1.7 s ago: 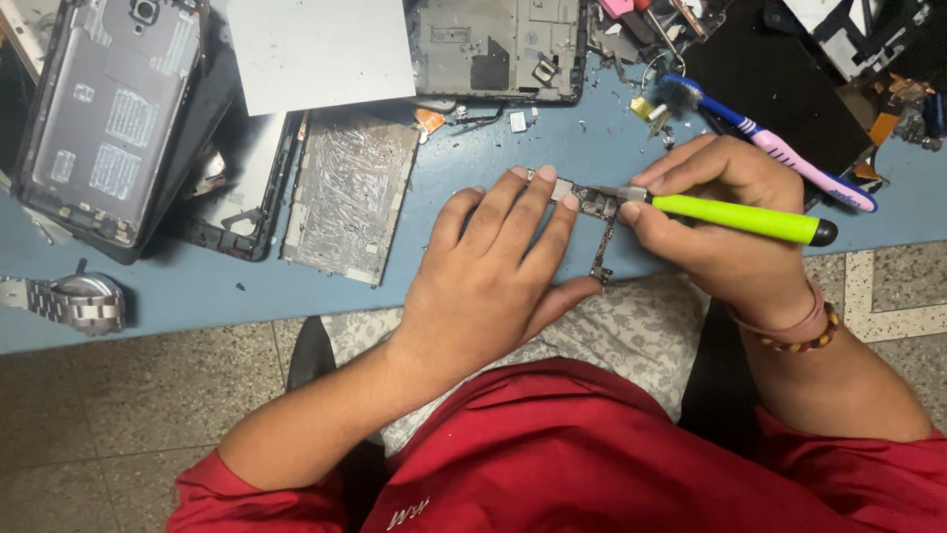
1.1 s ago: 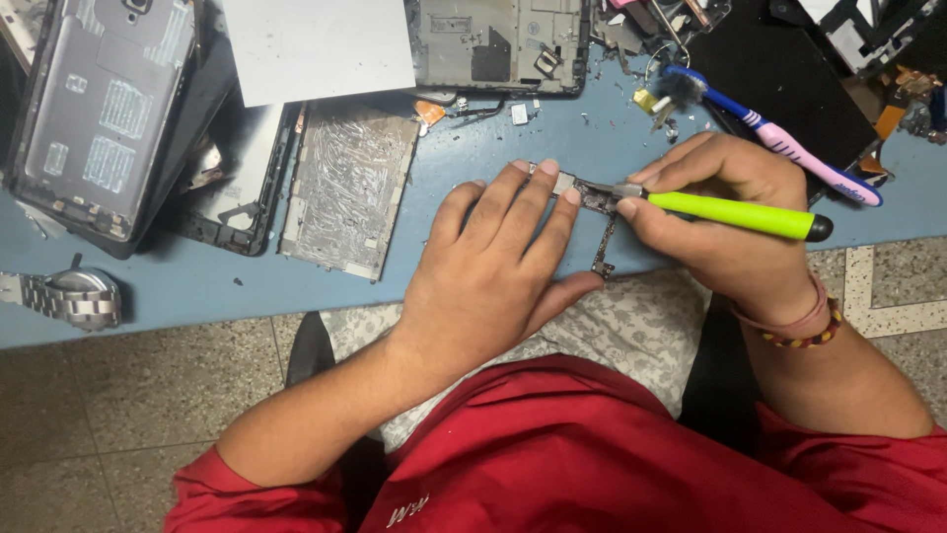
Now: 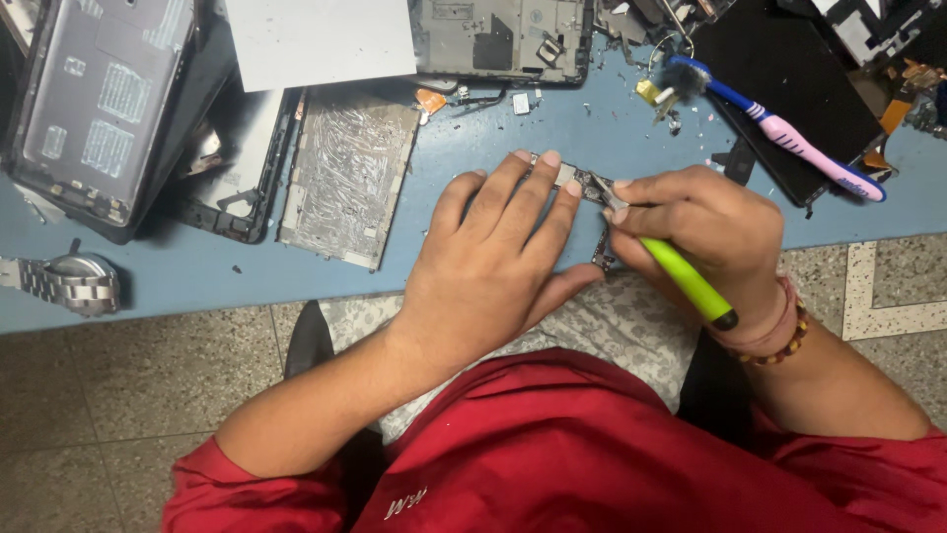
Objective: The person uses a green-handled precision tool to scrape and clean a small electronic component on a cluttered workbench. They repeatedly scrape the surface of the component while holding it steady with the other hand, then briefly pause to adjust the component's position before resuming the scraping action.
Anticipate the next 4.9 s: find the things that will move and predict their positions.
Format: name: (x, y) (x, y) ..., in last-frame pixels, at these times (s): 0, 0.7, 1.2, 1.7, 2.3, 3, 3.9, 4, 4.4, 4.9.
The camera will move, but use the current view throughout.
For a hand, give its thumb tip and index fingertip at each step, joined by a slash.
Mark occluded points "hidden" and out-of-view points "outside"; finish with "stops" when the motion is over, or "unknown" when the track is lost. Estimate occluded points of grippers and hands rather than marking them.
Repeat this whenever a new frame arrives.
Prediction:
green-handled precision knife: (669, 259) (707, 215) (711, 199) (692, 233) (700, 222) (713, 205) (711, 196) (711, 196) (681, 241) (691, 234)
right hand: (607, 232)/(627, 220) (628, 201)/(654, 190) (629, 200)/(656, 188) (616, 211)/(640, 200) (622, 206)/(649, 195) (633, 201)/(659, 190) (627, 191)/(657, 182) (625, 193)/(655, 184) (603, 209)/(637, 204) (617, 211)/(650, 200)

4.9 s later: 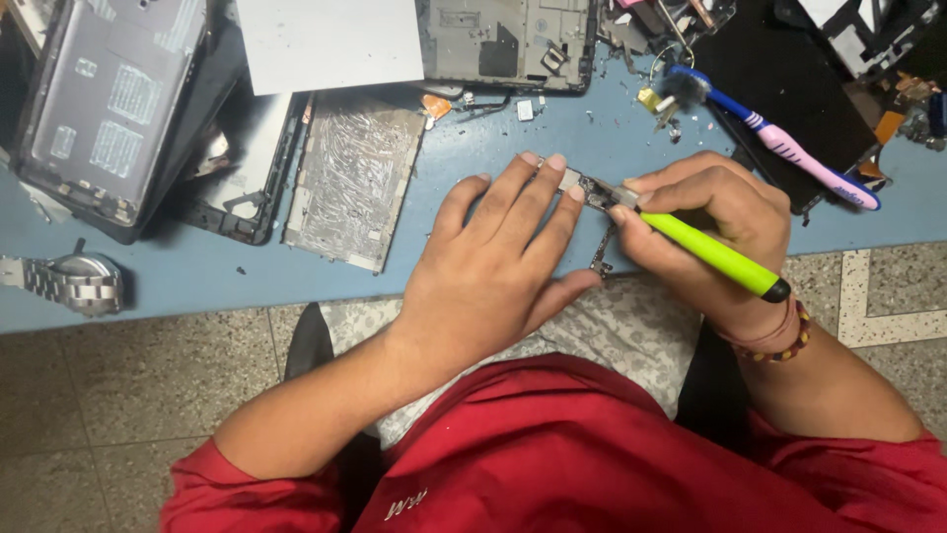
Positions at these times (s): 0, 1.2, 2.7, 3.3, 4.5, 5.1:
green-handled precision knife: (692, 240) (717, 233) (694, 234) (694, 223) (696, 212) (667, 233)
L-shaped phone circuit board: (584, 187) (585, 155) (577, 160) (575, 155) stops
left hand: (588, 280)/(570, 192) (600, 270)/(571, 176) (582, 253)/(568, 189) (578, 250)/(569, 183) stops
right hand: (620, 217)/(653, 206) (641, 203)/(672, 192) (614, 206)/(648, 194) (618, 198)/(645, 186) (622, 188)/(654, 179) (604, 201)/(628, 193)

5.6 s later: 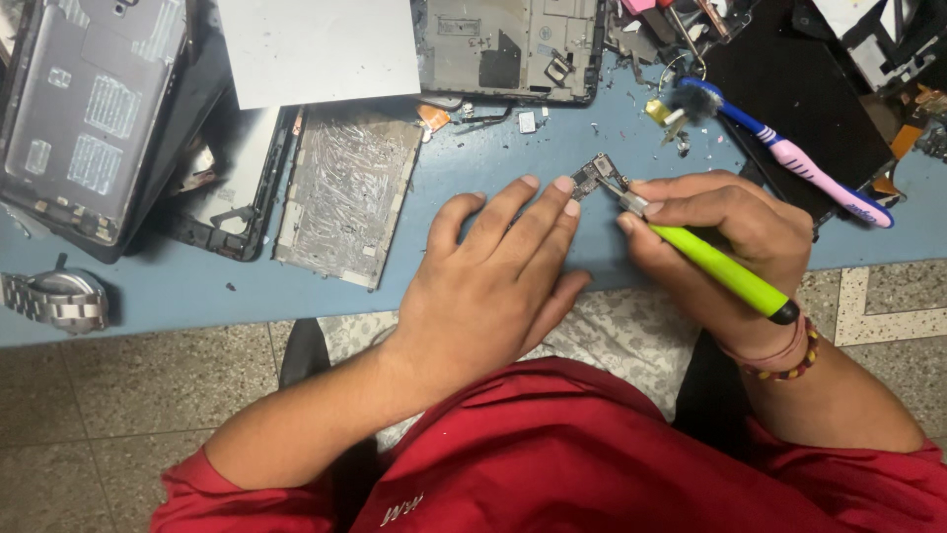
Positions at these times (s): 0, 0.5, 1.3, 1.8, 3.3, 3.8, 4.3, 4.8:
green-handled precision knife: (706, 253) (713, 246) (681, 267) (707, 258) (706, 307) (709, 297) (708, 291) (696, 277)
left hand: (578, 279)/(567, 208) (580, 279)/(568, 208) (578, 281)/(567, 211) (578, 280)/(571, 208) (550, 278)/(570, 253) (572, 282)/(574, 252) (576, 291)/(578, 264) (574, 289)/(585, 253)
right hand: (629, 223)/(659, 213) (632, 218)/(663, 208) (615, 234)/(640, 228) (627, 226)/(662, 213) (623, 303)/(651, 283) (637, 304)/(677, 273) (643, 308)/(673, 273) (666, 298)/(707, 252)

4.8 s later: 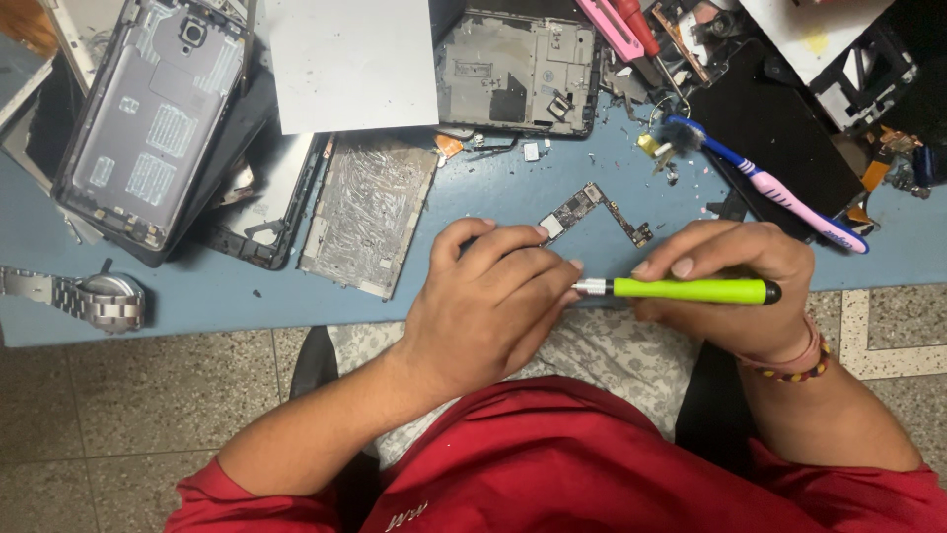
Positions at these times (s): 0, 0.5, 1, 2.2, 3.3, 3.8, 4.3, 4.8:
green-handled precision knife: (673, 289) (669, 286) (656, 272) (644, 271) (576, 296) (576, 299) (581, 300) (587, 297)
left hand: (567, 299)/(576, 267) (551, 304)/(566, 282) (557, 294)/(564, 264) (545, 292)/(556, 277) (555, 310)/(564, 294) (556, 309)/(568, 294) (559, 314)/(561, 299) (555, 313)/(558, 296)
right hand: (649, 309)/(683, 268) (647, 306)/(677, 281) (653, 284)/(669, 267) (633, 287)/(648, 272) (588, 303)/(588, 291) (590, 296)/(588, 290) (600, 301)/(600, 293) (609, 306)/(611, 290)

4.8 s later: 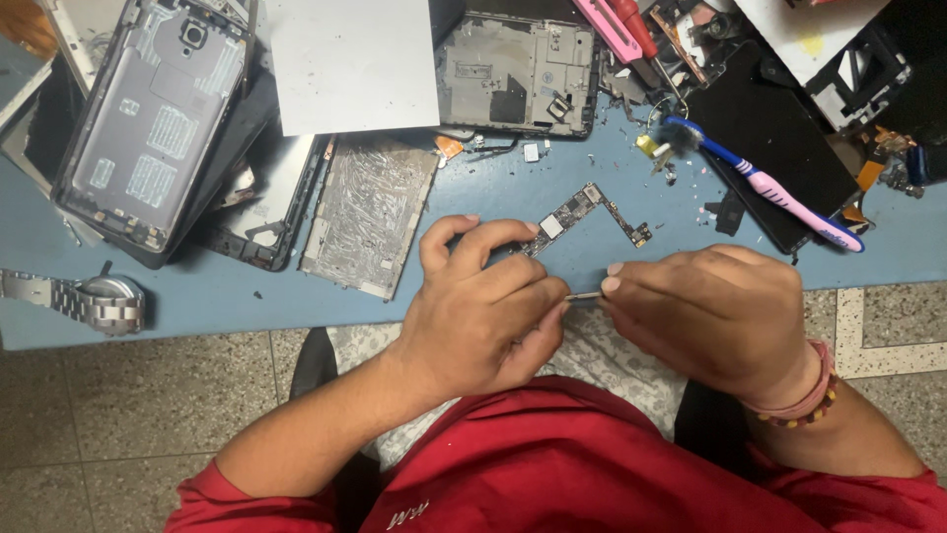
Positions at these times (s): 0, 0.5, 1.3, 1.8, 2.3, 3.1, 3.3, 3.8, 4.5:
green-handled precision knife: (589, 296) (594, 294) (695, 307) (762, 298) (723, 268) (714, 253) (723, 246) (690, 282) (648, 318)
left hand: (557, 312)/(560, 296) (555, 310)/(561, 294) (558, 305)/(567, 284) (562, 291)/(569, 244) (565, 278)/(558, 228) (548, 264)/(558, 224) (550, 265)/(557, 225) (549, 265)/(559, 225) (547, 275)/(563, 236)
right hand: (610, 305)/(613, 289) (617, 301)/(618, 286) (727, 344)/(719, 293) (654, 291)/(679, 279) (626, 230)/(649, 232) (615, 218)/(643, 221) (619, 212)/(647, 218) (599, 229)/(627, 239) (592, 262)/(608, 266)

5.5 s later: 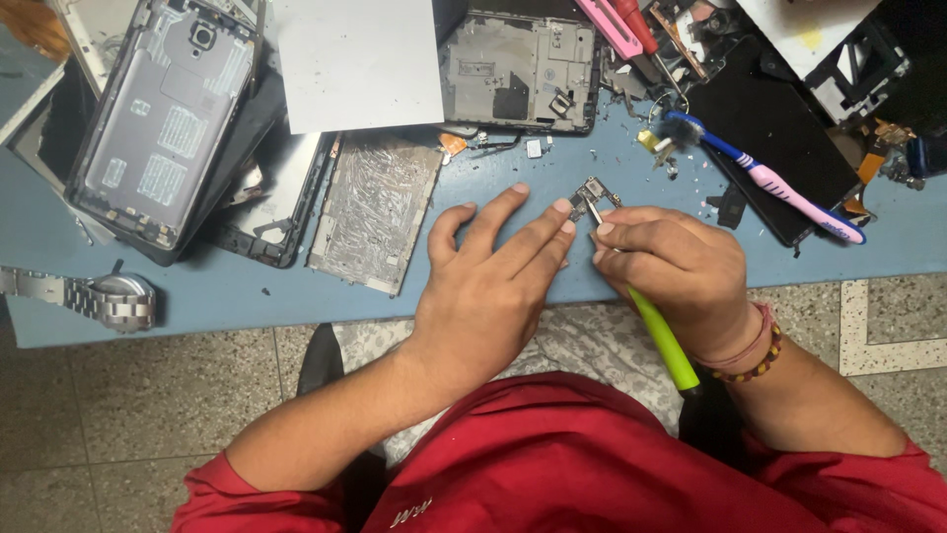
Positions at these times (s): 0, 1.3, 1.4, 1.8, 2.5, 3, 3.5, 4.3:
green-handled precision knife: (645, 306) (644, 301) (644, 301) (647, 302) (653, 299) (653, 299) (653, 297) (678, 291)
right hand: (593, 257)/(608, 260) (594, 251)/(609, 257) (594, 249)/(609, 256) (595, 250)/(610, 256) (594, 247)/(612, 254) (593, 249)/(611, 252) (594, 248)/(612, 252) (601, 248)/(622, 246)

